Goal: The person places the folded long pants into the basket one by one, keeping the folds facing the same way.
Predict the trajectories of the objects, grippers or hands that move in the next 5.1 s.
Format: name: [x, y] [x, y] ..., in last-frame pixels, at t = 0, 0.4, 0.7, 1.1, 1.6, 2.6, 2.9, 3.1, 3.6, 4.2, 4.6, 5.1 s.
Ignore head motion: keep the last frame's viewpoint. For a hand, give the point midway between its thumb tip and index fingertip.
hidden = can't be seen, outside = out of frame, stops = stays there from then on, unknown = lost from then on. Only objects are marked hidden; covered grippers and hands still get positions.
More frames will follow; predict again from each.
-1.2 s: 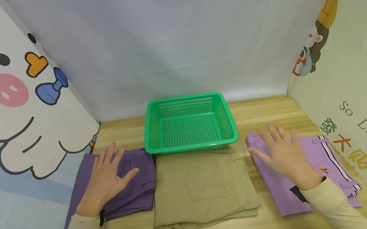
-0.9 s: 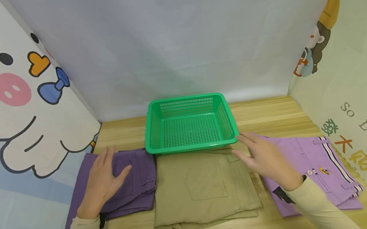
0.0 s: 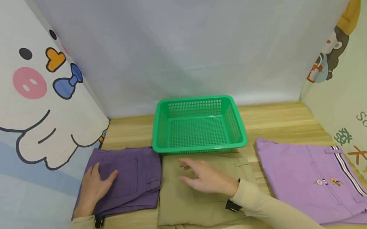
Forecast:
dark purple folded pants: [122, 180] [122, 180] [122, 180] [122, 180] [121, 182] [113, 183] [108, 184] [101, 188] [113, 166] [139, 145] [153, 137] [176, 123]
left hand: [110, 163] [100, 170] [96, 172] [96, 177] [94, 175] [86, 175] [77, 173] [70, 174] [79, 162] [102, 141] [115, 133] [140, 121]
right hand: [176, 165] [164, 169] [159, 170] [156, 164] [148, 172] [141, 158] [139, 158] [135, 161] [148, 140] [175, 124] [188, 116] [205, 105]

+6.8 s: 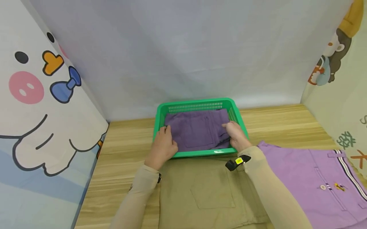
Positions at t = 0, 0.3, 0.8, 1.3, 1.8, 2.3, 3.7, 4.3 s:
left hand: [170, 131] [170, 131] [176, 132] [171, 134] [160, 138] [159, 156] [170, 172] [170, 173]
right hand: [220, 122] [218, 122] [217, 118] [215, 128] [222, 151] [241, 159] [233, 176] [230, 171]

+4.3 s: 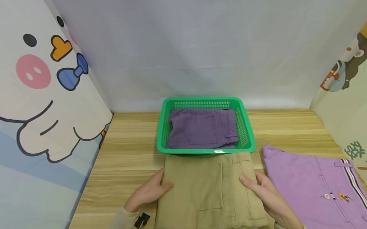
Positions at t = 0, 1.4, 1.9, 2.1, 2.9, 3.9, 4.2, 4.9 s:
khaki folded pants: [210, 192] [218, 186] [212, 163] [209, 150] [207, 119] [202, 126] stops
left hand: [172, 169] [165, 166] [158, 144] [159, 131] [163, 109] [170, 117] [183, 119] [183, 127]

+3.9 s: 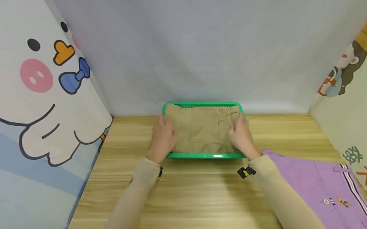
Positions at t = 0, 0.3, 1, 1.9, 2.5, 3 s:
left hand: [170, 120] [182, 123] [183, 130] [183, 131] [212, 143] [240, 173]
right hand: [230, 116] [219, 122] [216, 123] [214, 127] [239, 119] [272, 138]

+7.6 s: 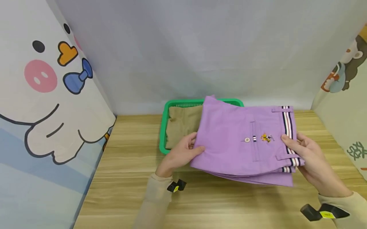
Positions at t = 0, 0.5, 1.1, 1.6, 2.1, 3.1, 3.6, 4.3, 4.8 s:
lilac folded pants with striped waistband: [244, 141] [214, 128] [207, 125] [205, 124] [206, 124] [205, 126] [206, 123] [208, 125] [204, 124]
left hand: [203, 140] [182, 132] [175, 130] [190, 128] [192, 132] stops

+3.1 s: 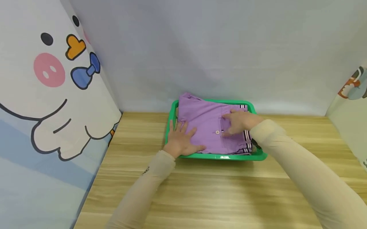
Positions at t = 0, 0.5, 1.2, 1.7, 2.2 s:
right hand: [215, 122] [184, 110] [184, 113] [202, 120] [219, 125]

